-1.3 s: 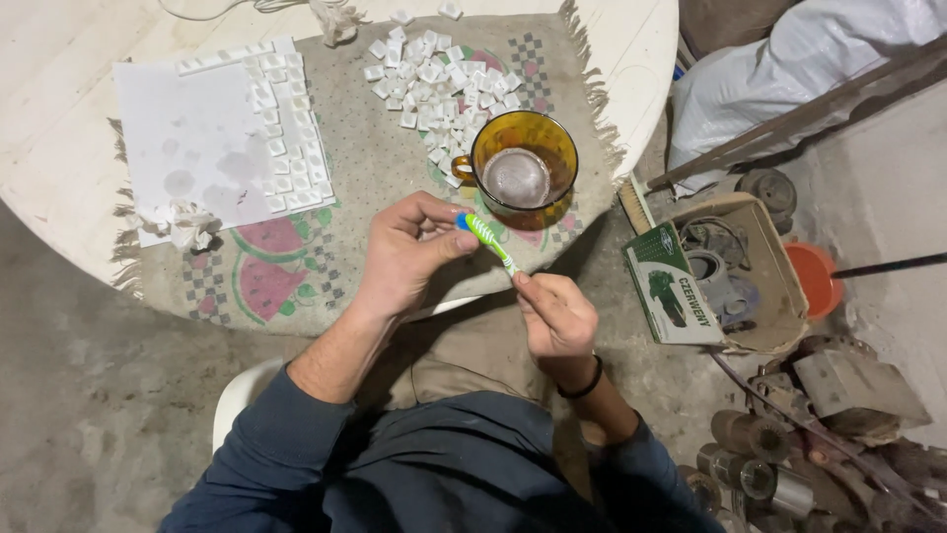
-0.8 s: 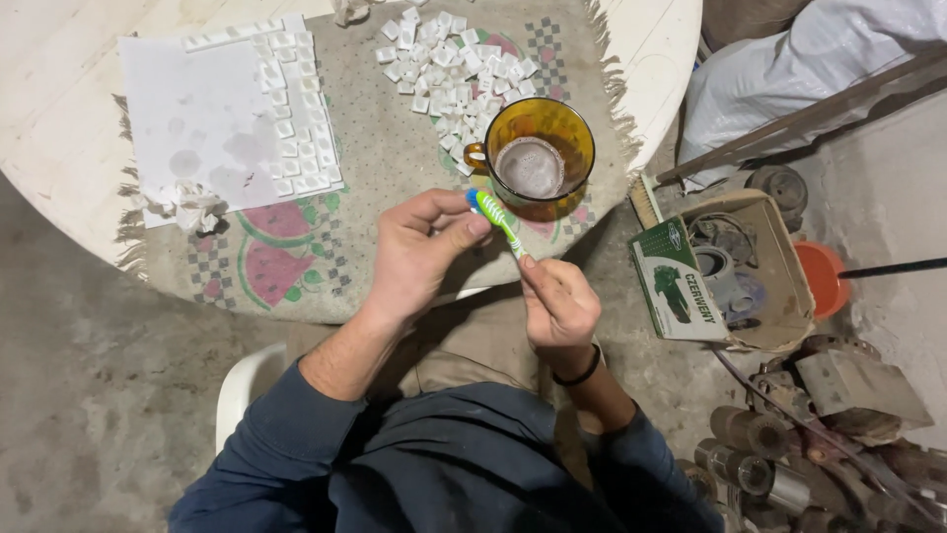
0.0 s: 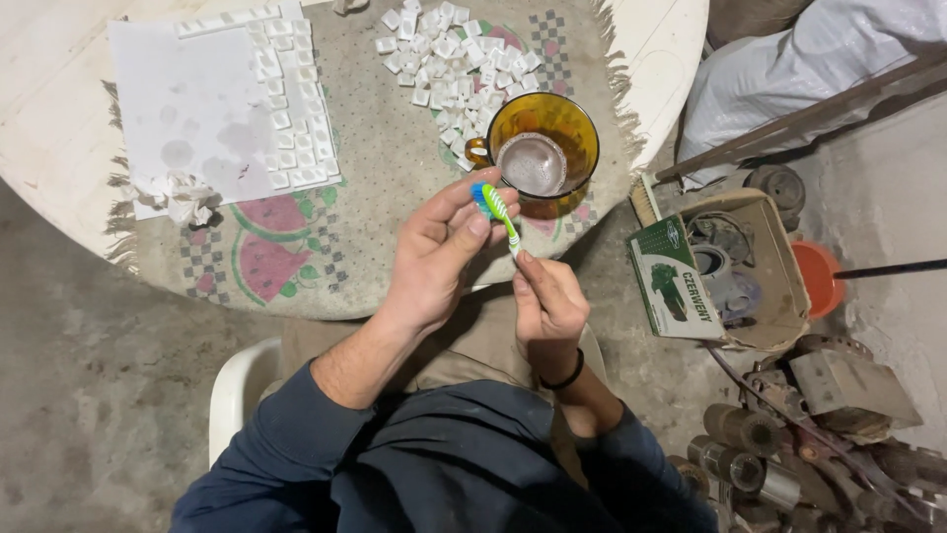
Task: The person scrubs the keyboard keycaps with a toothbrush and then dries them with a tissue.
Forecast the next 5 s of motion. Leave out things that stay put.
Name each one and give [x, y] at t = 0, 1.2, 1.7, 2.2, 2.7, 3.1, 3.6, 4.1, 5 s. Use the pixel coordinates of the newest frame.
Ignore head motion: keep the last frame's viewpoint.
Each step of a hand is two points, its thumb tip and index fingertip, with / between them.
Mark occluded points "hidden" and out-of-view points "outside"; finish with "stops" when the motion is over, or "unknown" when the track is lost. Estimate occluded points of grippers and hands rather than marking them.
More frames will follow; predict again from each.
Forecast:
green and white toothbrush: [516, 250] [505, 259] [507, 261] [503, 264] [501, 264] [499, 266] [504, 269] [500, 270] [491, 198]
white keycap: [478, 209] [457, 207] [469, 218] [459, 198] [455, 207] [450, 206] [458, 226] [459, 229] [312, 282]
left hand: [478, 215]/[492, 178] [461, 216]/[479, 175] [461, 222]/[485, 186] [457, 214]/[476, 172] [462, 224]/[476, 191] [458, 222]/[472, 195] [466, 238]/[466, 217] [475, 248]/[468, 240] [305, 295]/[311, 278]
right hand: [520, 277]/[522, 255] [512, 286]/[512, 264] [513, 287]/[513, 266] [511, 291]/[511, 269] [509, 289]/[510, 266] [511, 294]/[511, 272] [521, 296]/[525, 277] [514, 294]/[515, 278] [539, 167]/[533, 135]

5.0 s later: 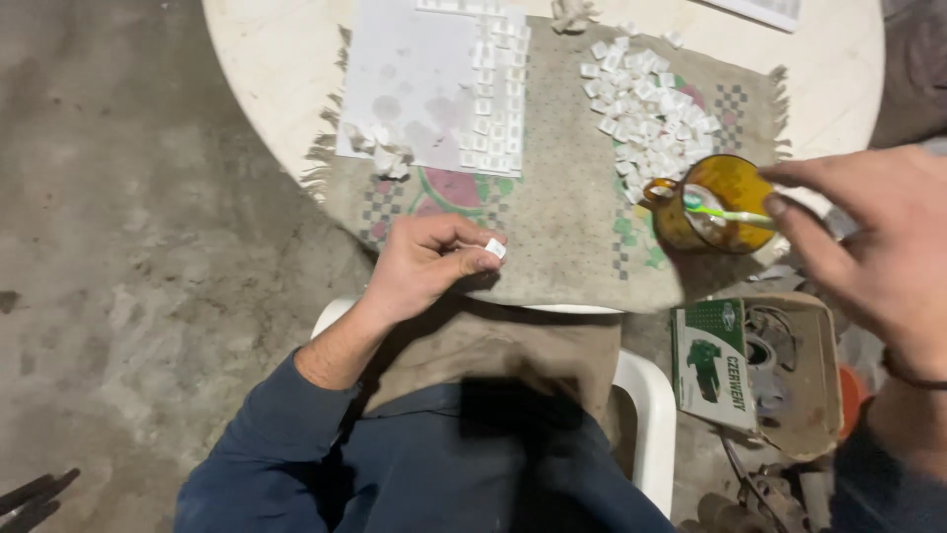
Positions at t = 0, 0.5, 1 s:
green and white toothbrush: [767, 221] [741, 236] [741, 236]
white keycap: [496, 249] [341, 232] [424, 206]
crumpled white tissue: [383, 151] [370, 152] [438, 176]
left hand: [489, 258]/[492, 245] [339, 244]/[344, 227] [421, 205]/[434, 182]
right hand: [763, 210]/[767, 183] [371, 177]/[360, 127] [439, 216]/[432, 186]

